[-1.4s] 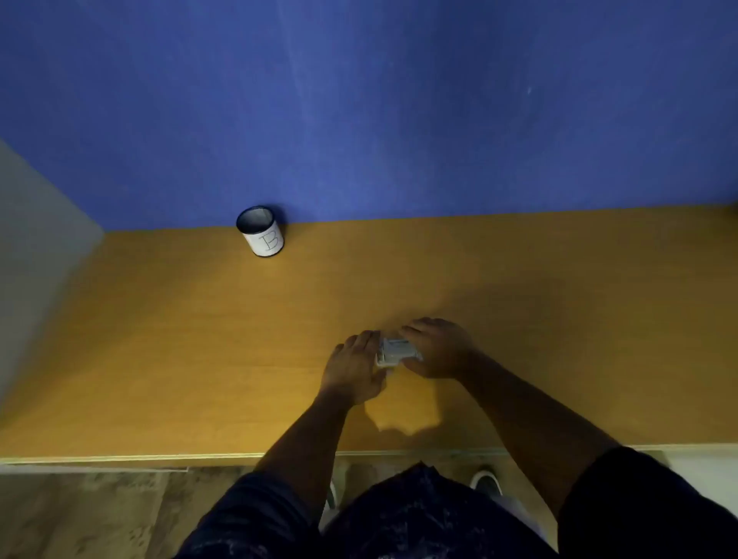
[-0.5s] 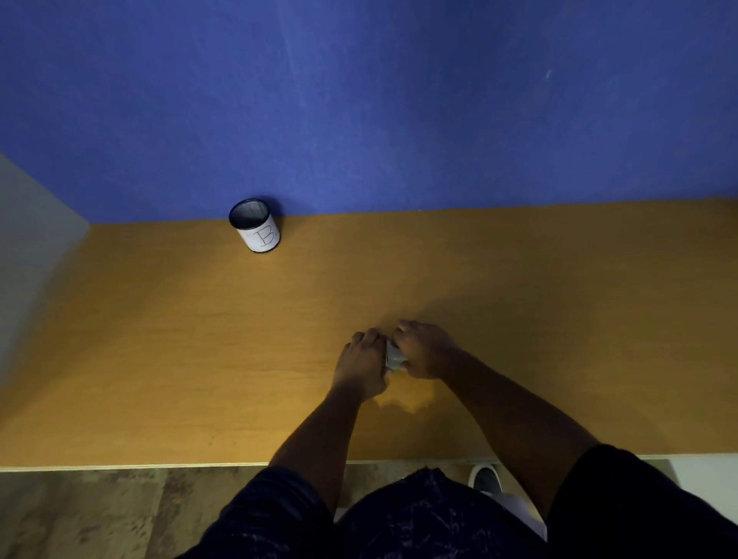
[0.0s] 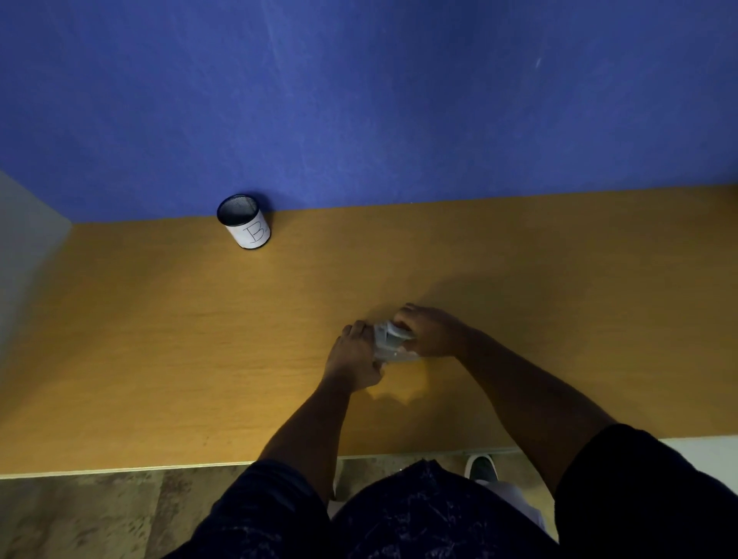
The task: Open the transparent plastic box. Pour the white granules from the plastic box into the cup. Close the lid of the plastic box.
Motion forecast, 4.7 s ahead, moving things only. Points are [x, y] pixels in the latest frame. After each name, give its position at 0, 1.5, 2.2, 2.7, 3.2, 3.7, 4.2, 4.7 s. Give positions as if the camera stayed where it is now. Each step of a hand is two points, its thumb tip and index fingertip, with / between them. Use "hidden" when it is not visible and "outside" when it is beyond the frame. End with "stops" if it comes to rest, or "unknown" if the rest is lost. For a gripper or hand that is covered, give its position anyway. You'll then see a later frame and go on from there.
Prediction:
transparent plastic box: [392, 347] [377, 304] [269, 208] [243, 199] [223, 206] [226, 194] [309, 252] [379, 348]
grey plastic box lid: [399, 332] [455, 340] stops
left hand: [382, 365]/[371, 331] [363, 327]/[352, 296] [252, 229]/[230, 201] [241, 232]/[212, 209] [241, 234]/[212, 215] [244, 239]/[211, 216] [303, 271]/[282, 242] [363, 364]/[358, 335]
right hand: [402, 347]/[401, 325] [406, 302]/[404, 312] [297, 216]/[291, 214] [253, 186]/[261, 194] [233, 204]/[229, 199] [246, 183]/[250, 187] [330, 254]/[331, 257] [405, 351]/[408, 358]

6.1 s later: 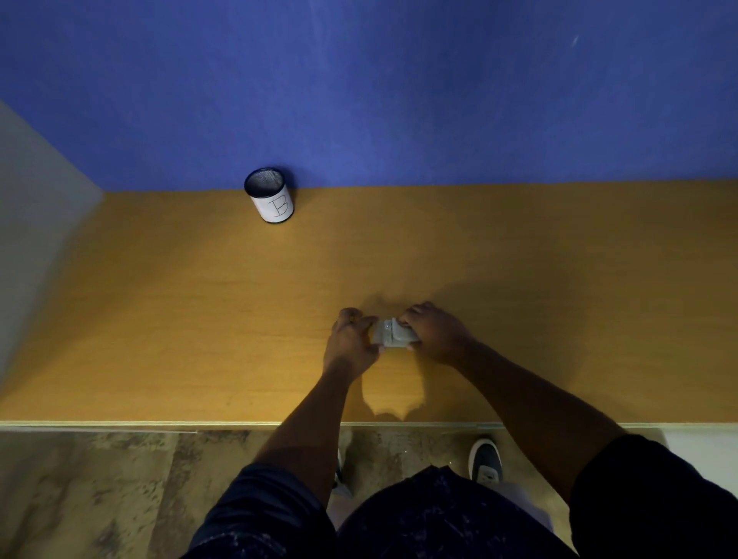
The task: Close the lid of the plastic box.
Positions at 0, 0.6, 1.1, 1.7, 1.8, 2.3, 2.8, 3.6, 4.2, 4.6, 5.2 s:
transparent plastic box: [391, 335] [390, 337] [389, 337] [393, 339] [396, 339] [398, 339] [398, 337] [400, 342] [397, 344] [398, 344] [406, 324]
left hand: [382, 351]/[376, 318] [384, 353]/[377, 320] [380, 354]/[378, 320] [383, 351]/[378, 322] [382, 350]/[378, 321] [379, 355]/[382, 324] [379, 352]/[381, 320] [381, 354]/[385, 320] [381, 355]/[384, 320] [384, 357]/[385, 326] [385, 334]/[388, 318]
right hand: [409, 346]/[404, 319] [402, 347]/[391, 320] [403, 349]/[394, 320] [407, 354]/[394, 321] [414, 351]/[403, 318] [415, 348]/[413, 320] [421, 353]/[417, 323] [418, 361]/[420, 327] [412, 366]/[418, 338] [415, 364]/[417, 334] [426, 336]/[427, 311]

